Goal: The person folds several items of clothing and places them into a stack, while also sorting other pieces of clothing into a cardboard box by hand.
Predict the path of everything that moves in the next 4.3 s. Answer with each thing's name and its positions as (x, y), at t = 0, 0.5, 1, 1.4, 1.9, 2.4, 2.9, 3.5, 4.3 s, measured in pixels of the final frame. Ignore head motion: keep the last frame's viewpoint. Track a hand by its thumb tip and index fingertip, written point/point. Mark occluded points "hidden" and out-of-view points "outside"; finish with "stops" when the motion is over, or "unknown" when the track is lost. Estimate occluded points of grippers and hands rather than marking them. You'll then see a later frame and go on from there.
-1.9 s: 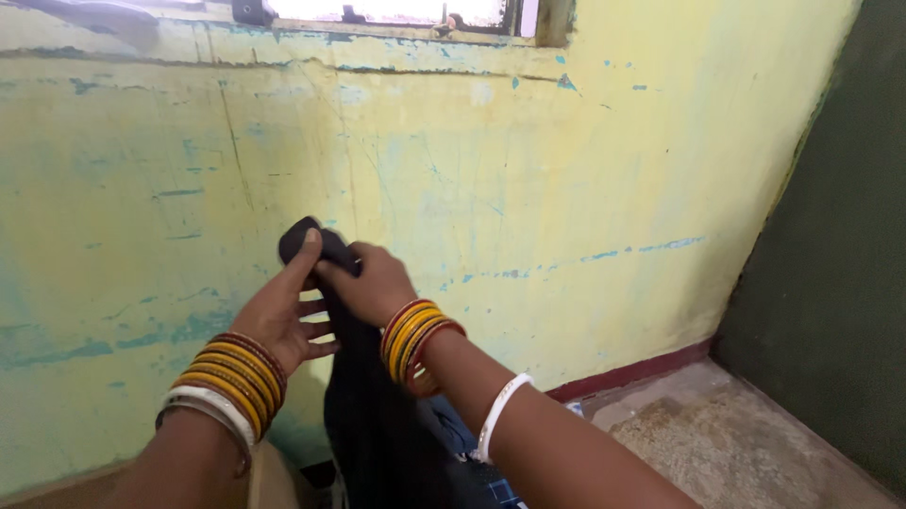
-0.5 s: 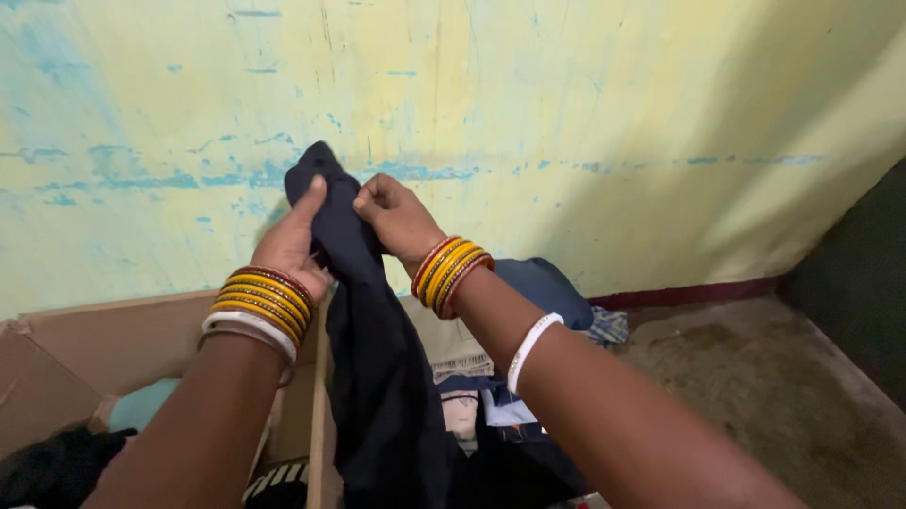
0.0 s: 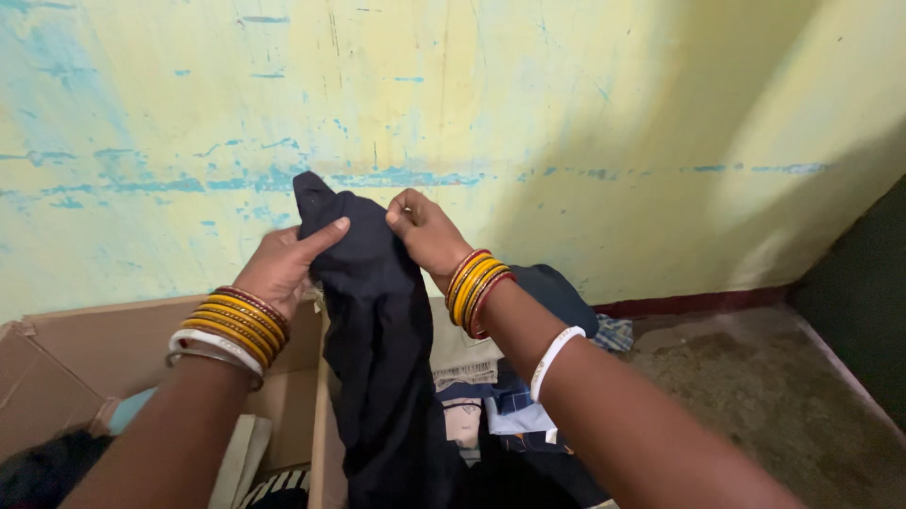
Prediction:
black shirt: (379, 353) (373, 357) (372, 354) (356, 334) (382, 330) (414, 320) (382, 315) (374, 320) (382, 318)
left hand: (349, 217)/(340, 239) (330, 226)/(336, 247) (301, 217)/(299, 245) (340, 174)/(360, 203) (359, 113)/(365, 158) (422, 245)/(389, 197) (295, 223)/(302, 216) (305, 185)/(309, 198) (335, 178)/(340, 203)
right hand: (385, 216)/(388, 218) (363, 216)/(370, 203) (321, 291)/(341, 207) (393, 205)/(382, 196) (352, 249)/(343, 246) (407, 162)/(411, 153) (401, 196)/(410, 182) (347, 212)/(356, 201) (362, 200)/(371, 189)

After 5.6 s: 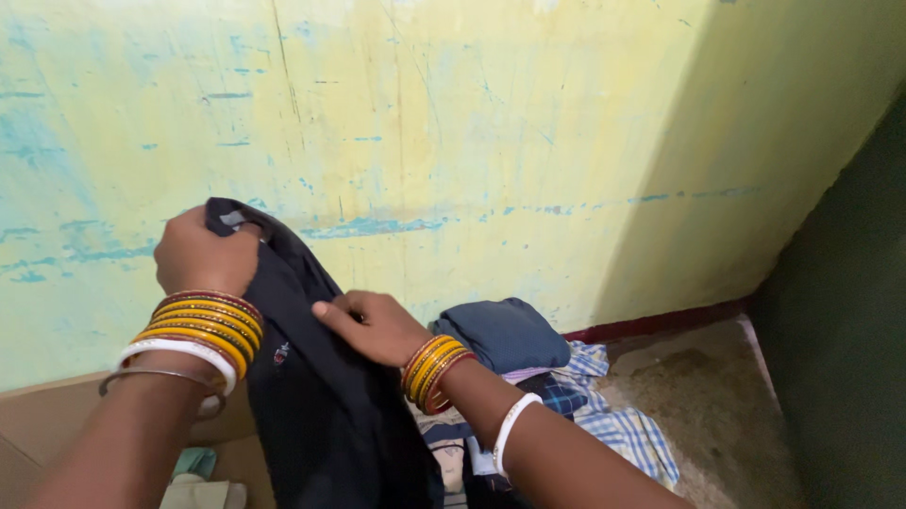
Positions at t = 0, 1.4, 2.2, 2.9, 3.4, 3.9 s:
black shirt: (323, 379) (331, 340) (342, 334) (351, 375) (348, 421) (379, 403)
left hand: (258, 225)/(241, 222) (252, 247)/(269, 247) (261, 221)/(289, 228) (291, 256)/(315, 257) (280, 266)/(277, 279) (373, 279)/(360, 266)
right hand: (322, 317)/(329, 315) (343, 295)/(345, 276) (329, 290)/(296, 260) (316, 270)/(311, 247) (321, 392)/(321, 309) (370, 316)/(363, 318)

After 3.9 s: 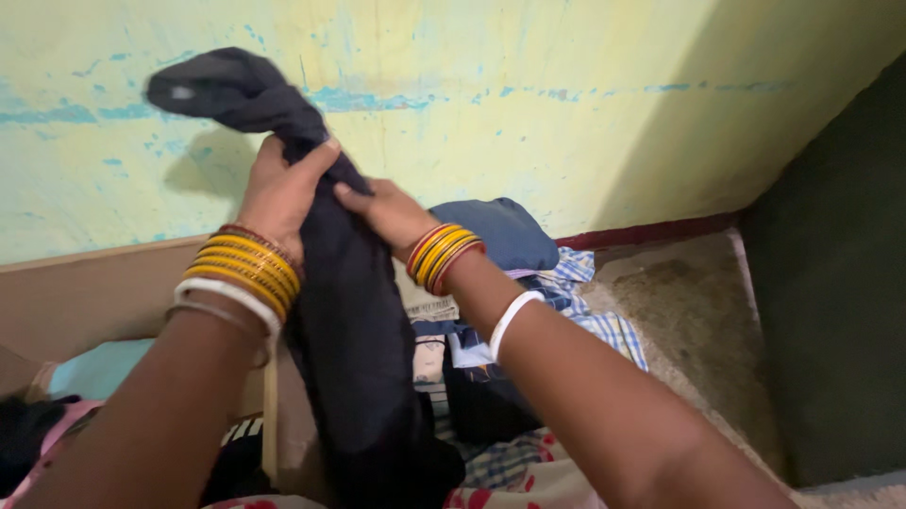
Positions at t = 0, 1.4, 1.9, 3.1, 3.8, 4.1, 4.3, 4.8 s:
black shirt: (347, 290) (376, 314) (374, 304) (351, 271) (366, 262) (383, 265) (380, 263) (387, 273)
left hand: (331, 143)/(318, 133) (324, 205)/(327, 198) (338, 181)/(342, 179) (252, 155)/(250, 192) (279, 206)/(263, 207) (339, 216)/(311, 216) (287, 209)/(281, 214) (324, 229)/(321, 217)
right hand: (333, 193)/(326, 198) (403, 179)/(405, 175) (374, 236)/(390, 149) (373, 200)/(373, 180) (390, 165)/(395, 156) (385, 160)/(389, 152) (391, 156)/(396, 152) (400, 147)/(394, 153)

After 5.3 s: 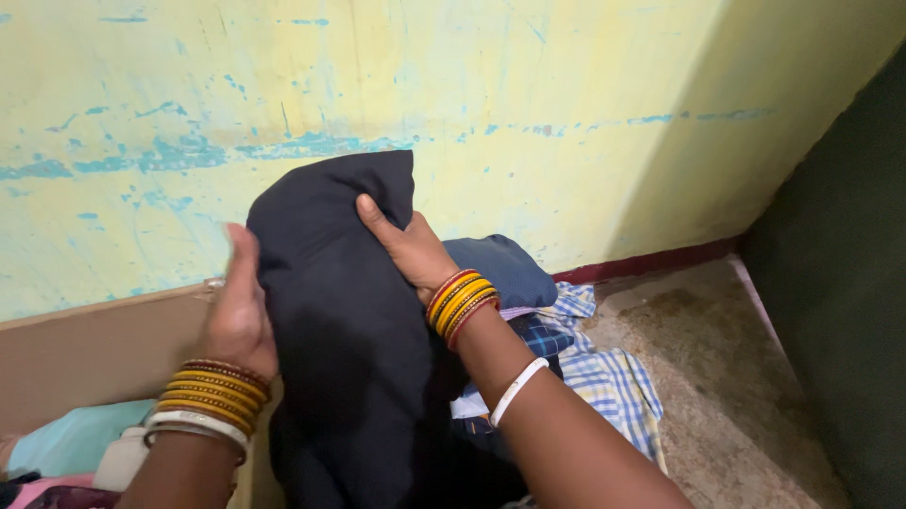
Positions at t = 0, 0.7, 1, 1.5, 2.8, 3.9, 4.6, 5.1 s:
black shirt: (351, 328) (339, 327) (346, 321) (357, 358) (346, 339) (339, 324) (356, 332) (345, 331)
left hand: (240, 229)/(284, 228) (264, 228)/(263, 239) (274, 219)/(302, 226) (291, 239)/(305, 249) (290, 257)/(284, 238) (263, 222)/(249, 205) (294, 237)/(339, 241) (256, 236)/(291, 238)
right hand: (361, 199)/(357, 204) (331, 276)/(343, 243) (334, 249)/(342, 243) (341, 238)/(398, 176) (361, 233)/(375, 179) (349, 218)/(359, 237) (374, 206)/(374, 218) (327, 273)/(360, 180)

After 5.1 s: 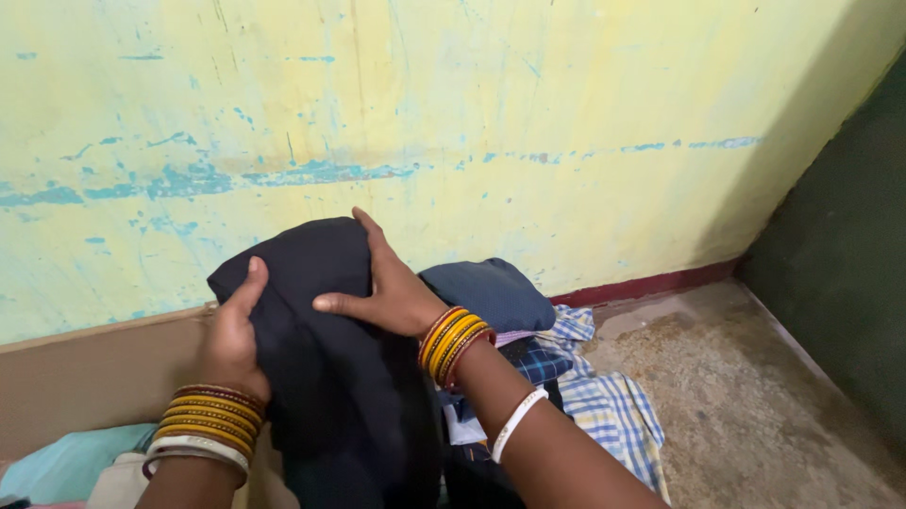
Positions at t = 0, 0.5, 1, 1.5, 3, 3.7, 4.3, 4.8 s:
black shirt: (340, 356) (357, 346) (366, 342) (375, 333) (358, 350) (334, 339) (337, 339) (361, 318)
left hand: (255, 263)/(289, 264) (261, 255)/(249, 258) (237, 292)/(220, 298) (337, 277)/(286, 290) (287, 269)/(281, 256) (296, 282)/(288, 258) (283, 268)/(304, 261) (286, 280)/(267, 291)
right hand: (323, 299)/(357, 209) (348, 269)/(358, 239) (383, 250)/(399, 222) (367, 248)/(388, 221) (353, 256)/(355, 247) (353, 244)/(381, 217) (338, 257)/(357, 228) (367, 243)/(385, 230)

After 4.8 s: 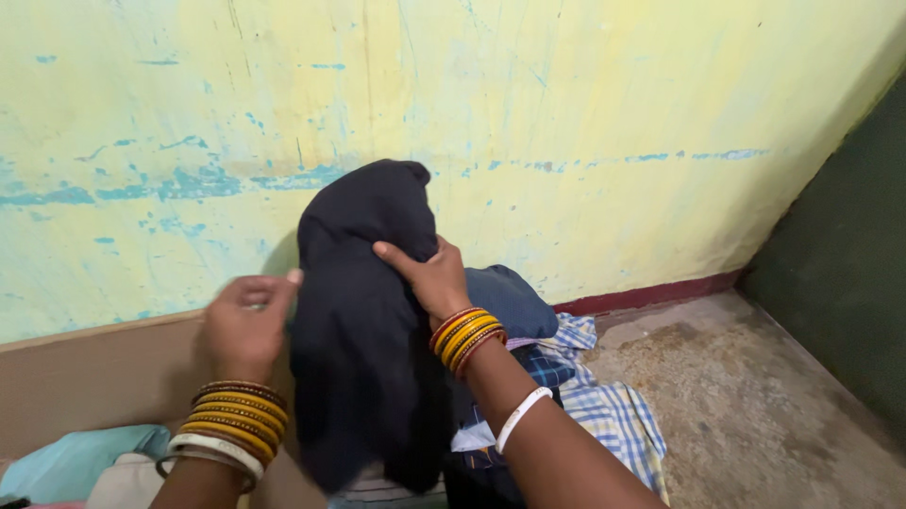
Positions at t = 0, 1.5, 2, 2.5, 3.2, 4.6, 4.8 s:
black shirt: (368, 322) (348, 333) (293, 308) (301, 277) (328, 266) (381, 341) (372, 341)
left hand: (295, 283)/(275, 294) (335, 294)/(340, 280) (254, 266)/(250, 279) (269, 255)/(303, 243) (304, 264)/(333, 301) (341, 291)/(342, 278) (336, 293)/(347, 292)
right hand: (376, 248)/(393, 235) (346, 269)/(354, 255) (333, 303)/(378, 267) (355, 337)/(390, 252) (371, 282)/(372, 248) (414, 289)/(404, 294) (403, 279)/(397, 275)

